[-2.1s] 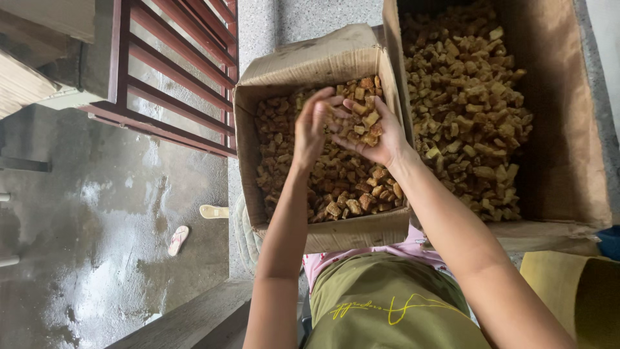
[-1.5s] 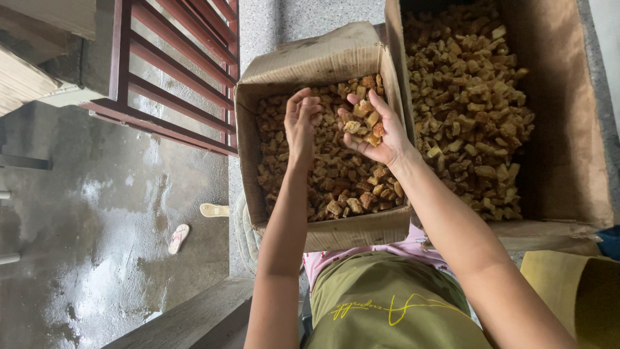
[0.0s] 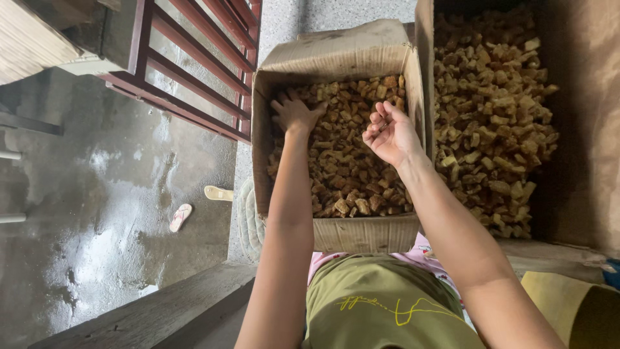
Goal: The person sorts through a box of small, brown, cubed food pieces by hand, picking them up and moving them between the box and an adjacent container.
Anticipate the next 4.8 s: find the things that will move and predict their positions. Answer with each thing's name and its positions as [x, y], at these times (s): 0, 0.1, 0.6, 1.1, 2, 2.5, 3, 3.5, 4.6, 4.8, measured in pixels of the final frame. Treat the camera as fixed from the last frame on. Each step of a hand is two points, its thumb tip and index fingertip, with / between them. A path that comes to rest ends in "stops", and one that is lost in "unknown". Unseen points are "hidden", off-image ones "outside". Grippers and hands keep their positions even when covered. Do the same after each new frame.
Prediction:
left hand: [328, 107]/[287, 92] [331, 115]/[302, 94] [334, 89]/[328, 77] [368, 136]/[361, 111] [343, 170]/[345, 160] [344, 142]/[352, 133] [339, 128]/[355, 133] [368, 160]/[351, 121] [346, 100]/[367, 93] [357, 112]/[372, 101]
right hand: [386, 101]/[381, 108] [390, 101]/[384, 106] [393, 99]/[391, 104] [401, 98]/[397, 103] [394, 97]/[394, 101] [393, 101]/[393, 103] [368, 114]/[361, 113] [394, 102]/[392, 102] [382, 98]/[377, 105] [391, 101]/[376, 108]

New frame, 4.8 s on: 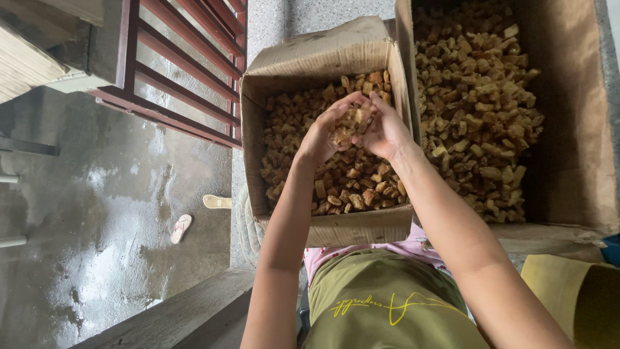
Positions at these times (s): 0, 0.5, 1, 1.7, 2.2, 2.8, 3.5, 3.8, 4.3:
handful of brown food cubes: [350, 122] [353, 120] [352, 118] [350, 115] [357, 119] [365, 118] [371, 120] [367, 121] [360, 122]
left hand: [342, 106]/[357, 95] [332, 108]/[348, 90] [325, 103]/[329, 87] [316, 102]/[328, 97] [311, 97]/[325, 100] [333, 104]/[334, 96] [297, 95]/[319, 108] [312, 103]/[329, 117] [341, 108]/[329, 116]

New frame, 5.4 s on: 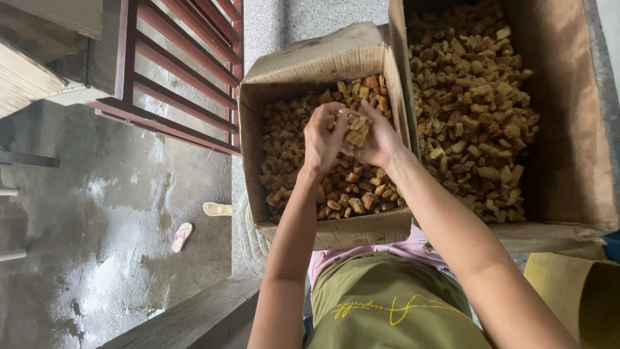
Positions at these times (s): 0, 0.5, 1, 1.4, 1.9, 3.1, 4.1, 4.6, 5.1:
handful of brown food cubes: [355, 130] [367, 115] [362, 119] [367, 115] [354, 126] [365, 120] [394, 104] hidden hidden
left hand: [339, 118]/[339, 107] [301, 106]/[310, 98] [324, 109]/[326, 92] [302, 107]/[306, 92] [328, 112]/[327, 94] [336, 115]/[331, 95] [293, 106]/[294, 102] [302, 103]/[303, 101] [394, 164]/[387, 121]
right hand: [363, 101]/[341, 114] [385, 93]/[360, 88] [382, 101]/[353, 96] [387, 96]/[360, 91] [374, 105]/[346, 106] [385, 102]/[355, 103] [414, 79]/[387, 83] [529, 32]/[506, 46] [386, 92]/[380, 88]

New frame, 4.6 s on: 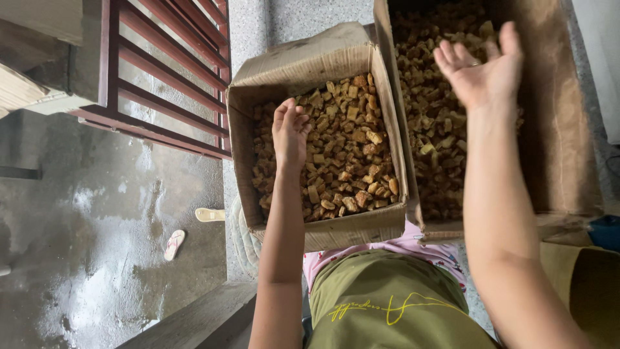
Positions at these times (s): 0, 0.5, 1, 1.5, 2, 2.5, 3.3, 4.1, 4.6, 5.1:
handful of brown food cubes: hidden hidden hidden hidden [322, 111] [320, 117] [347, 123] [347, 122] [326, 121] [341, 120]
left hand: [290, 105]/[292, 103] [385, 162]/[376, 120] [375, 169]/[367, 135] [372, 211]/[362, 185] [301, 92]/[326, 91] [298, 106]/[302, 96] [349, 123]/[345, 108] [343, 119]/[343, 111] [303, 107]/[320, 97] [328, 109]/[326, 92]
right hand: [510, 28]/[488, 42] [373, 91]/[368, 88] [369, 96]/[363, 97] [369, 96]/[362, 100] [361, 96]/[354, 103] [358, 112]/[349, 104] [364, 102]/[356, 105] [381, 91]/[348, 104] [369, 98]/[361, 109] [358, 101]/[345, 107]

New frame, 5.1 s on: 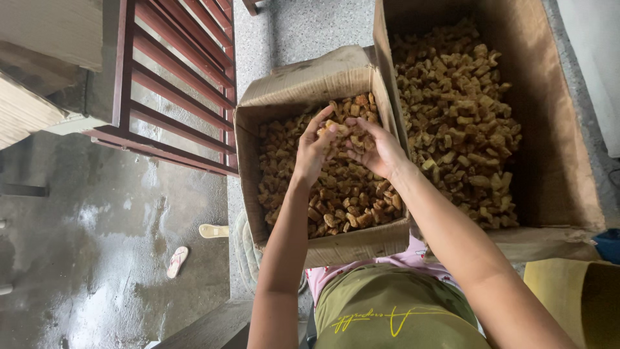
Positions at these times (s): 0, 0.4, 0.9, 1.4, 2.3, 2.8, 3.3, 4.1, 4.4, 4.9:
handful of brown food cubes: [345, 136] [346, 133] [350, 136] [357, 135] [347, 141] [371, 128] [372, 129] [367, 129] stops
left hand: [333, 126]/[331, 110] [341, 132]/[337, 122] [334, 129]/[340, 129] [320, 122]/[338, 120] [299, 121]/[317, 114] [294, 119]/[302, 123] [304, 123]/[312, 113] [313, 125]/[322, 113] [326, 128]/[328, 114] [308, 122]/[317, 109]
right hand: [361, 118]/[349, 123] [353, 127]/[347, 120] [359, 125]/[347, 125] [374, 111]/[356, 118] [362, 120]/[342, 127] [387, 105]/[364, 114] [390, 109]/[357, 105] [392, 110]/[361, 111] [387, 112]/[356, 110] [387, 111]/[360, 110]

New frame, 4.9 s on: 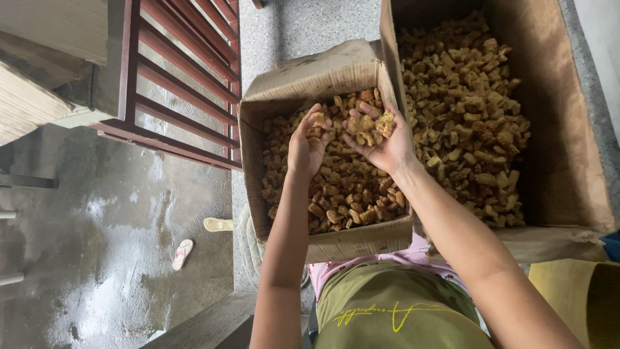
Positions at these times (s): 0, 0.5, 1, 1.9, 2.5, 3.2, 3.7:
left hand: [310, 117]/[319, 104] [350, 131]/[349, 110] [306, 130]/[303, 107] [350, 134]/[357, 123] [320, 119]/[320, 108] [306, 113]/[305, 110] [383, 213]/[384, 180]
right hand: [390, 105]/[362, 104] [379, 112]/[363, 120] [385, 108]/[357, 111] [386, 110]/[357, 114] [384, 101]/[362, 106] outside/[505, 2] [365, 114]/[367, 110]

